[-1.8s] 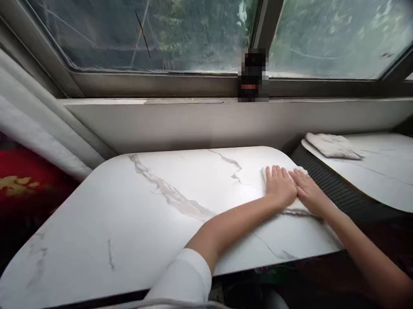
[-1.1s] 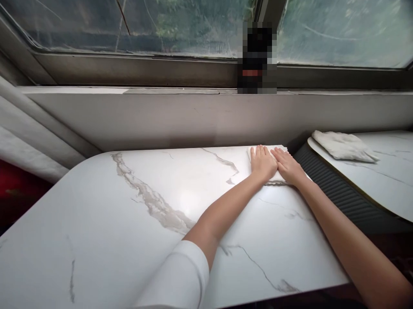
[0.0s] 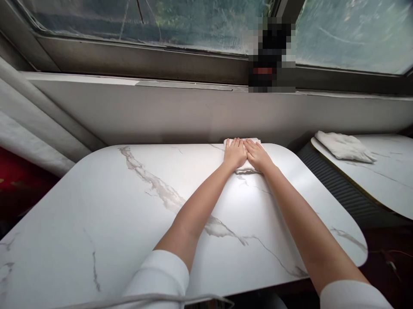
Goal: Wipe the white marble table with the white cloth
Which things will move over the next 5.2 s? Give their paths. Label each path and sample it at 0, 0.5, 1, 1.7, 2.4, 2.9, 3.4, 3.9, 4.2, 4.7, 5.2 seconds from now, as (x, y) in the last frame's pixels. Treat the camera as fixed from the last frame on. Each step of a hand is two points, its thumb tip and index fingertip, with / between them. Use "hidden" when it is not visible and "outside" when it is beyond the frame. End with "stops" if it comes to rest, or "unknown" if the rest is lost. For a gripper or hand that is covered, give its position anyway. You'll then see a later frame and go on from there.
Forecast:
white folded cloth: (243, 156) (252, 233) (225, 179) (216, 223) (182, 163) (178, 184) (152, 230) (151, 158) (138, 195) (56, 254) (120, 161)
left hand: (244, 146)/(242, 139) (251, 217)/(250, 195) (222, 165)/(223, 156) (214, 203)/(217, 185) (179, 147)/(182, 143) (176, 171)/(181, 160) (149, 208)/(155, 189) (148, 147)/(153, 141) (132, 178)/(144, 166) (43, 230)/(71, 204) (112, 146)/(121, 142)
right hand: (247, 151)/(242, 140) (252, 230)/(248, 199) (224, 172)/(222, 158) (215, 213)/(213, 186) (178, 156)/(180, 143) (177, 175)/(182, 159) (150, 222)/(152, 193) (145, 153)/(152, 140) (125, 191)/(138, 168) (26, 255)/(59, 210) (109, 153)/(120, 141)

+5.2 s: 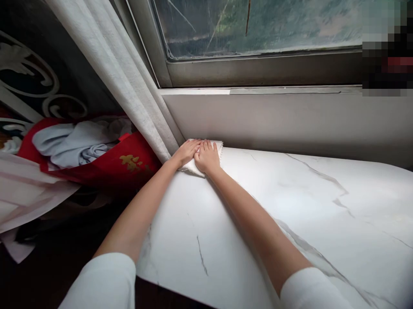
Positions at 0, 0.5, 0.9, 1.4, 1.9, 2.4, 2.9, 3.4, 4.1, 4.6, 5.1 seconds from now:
white folded cloth: (201, 158) (211, 243) (232, 186) (248, 164) (296, 298) (271, 172) (303, 223) (305, 211) (328, 198) outside (385, 187)
left hand: (198, 145)/(201, 142) (211, 225)/(212, 199) (231, 172)/(231, 162) (249, 152)/(248, 147) (298, 281)/(284, 236) (274, 159)/(270, 152) (311, 207)/(299, 186) (310, 192)/(305, 178) (341, 185)/(323, 171) outside outside/(382, 165)
right hand: (197, 151)/(203, 141) (206, 236)/(204, 203) (230, 177)/(230, 161) (250, 158)/(250, 147) (288, 291)/(287, 247) (274, 165)/(270, 153) (304, 212)/(299, 186) (308, 196)/(302, 178) (333, 192)/(325, 174) outside (386, 180)/(375, 165)

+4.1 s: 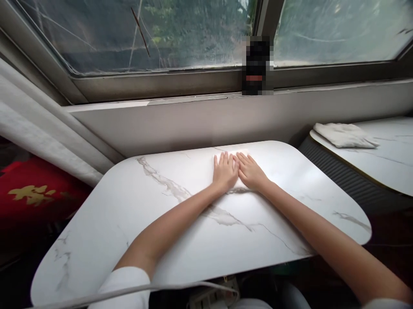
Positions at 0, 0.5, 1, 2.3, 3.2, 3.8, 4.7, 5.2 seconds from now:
white folded cloth: (237, 173) (281, 203) (269, 156) (264, 152) (248, 195) (229, 159) (193, 168) (194, 174)
left hand: (238, 162)/(232, 155) (295, 193)/(279, 175) (279, 148)/(266, 142) (271, 143)/(262, 139) (252, 179)/(250, 170) (230, 147)/(227, 144) (188, 157)/(190, 151) (191, 161)/(194, 156)
right hand: (237, 168)/(234, 157) (282, 194)/(278, 176) (268, 151)/(265, 143) (265, 147)/(262, 140) (250, 190)/(248, 171) (230, 155)/(229, 145) (192, 163)/(191, 151) (192, 169)/(193, 157)

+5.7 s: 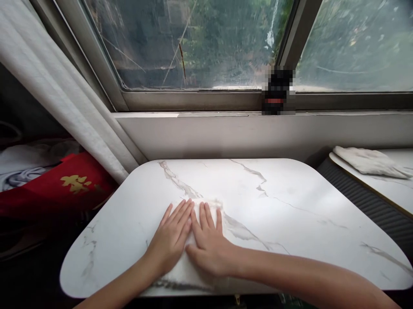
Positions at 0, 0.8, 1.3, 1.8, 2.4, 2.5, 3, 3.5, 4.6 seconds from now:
white folded cloth: (189, 245) (171, 195) (118, 246) (166, 172) (177, 261) (185, 263) (212, 168) (247, 229) (284, 205)
left hand: (188, 222)/(195, 203) (169, 182)/(175, 174) (114, 227)/(128, 207) (164, 160)/(170, 157) (181, 244)/(182, 214) (188, 246)/(189, 216) (212, 157)/(210, 154) (256, 217)/(243, 196) (283, 193)/(276, 181)
right hand: (185, 245)/(191, 207) (166, 192)/(173, 175) (104, 246)/(117, 212) (162, 167)/(168, 157) (175, 259)/(171, 223) (183, 261)/(176, 225) (213, 162)/(211, 155) (247, 225)/(239, 200) (286, 198)/(279, 182)

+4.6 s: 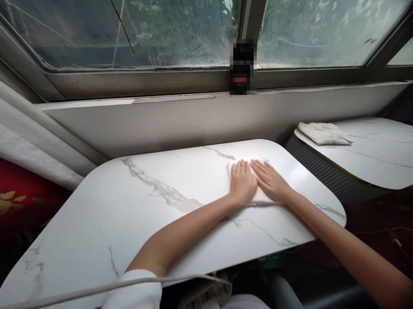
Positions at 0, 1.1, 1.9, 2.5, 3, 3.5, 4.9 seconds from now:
white folded cloth: (254, 184) (286, 169) (248, 154) (250, 224) (208, 156) (202, 201) (82, 268)
left hand: (251, 173)/(246, 162) (290, 162)/(282, 152) (249, 149)/(245, 142) (249, 216)/(248, 195) (205, 150)/(205, 143) (200, 194)/(201, 178) (74, 252)/(94, 223)
right hand: (255, 177)/(248, 163) (292, 165)/(284, 153) (251, 150)/(246, 142) (249, 222)/(246, 195) (208, 151)/(207, 143) (201, 197)/(199, 180) (60, 284)/(81, 237)

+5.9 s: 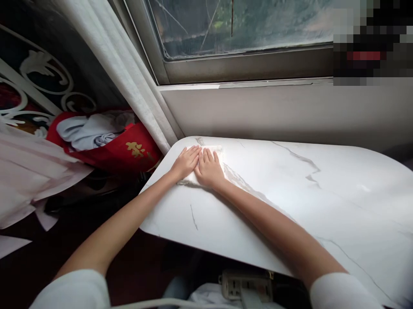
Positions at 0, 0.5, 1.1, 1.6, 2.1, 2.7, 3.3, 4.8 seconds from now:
white folded cloth: (200, 167) (237, 190) (255, 156) (318, 228) (300, 157) (388, 251) (376, 172) (332, 175)
left hand: (197, 157)/(201, 149) (235, 177)/(240, 166) (253, 147)/(254, 139) (322, 213)/(320, 193) (305, 145)/(302, 140) (411, 245)/(390, 211) (386, 162)/(371, 149) (339, 164)/(332, 153)
right hand: (196, 164)/(200, 151) (234, 190)/(235, 171) (254, 156)/(255, 144) (319, 222)/(319, 193) (311, 151)/(302, 141) (404, 252)/(392, 216) (391, 167)/(369, 152) (340, 171)/(332, 157)

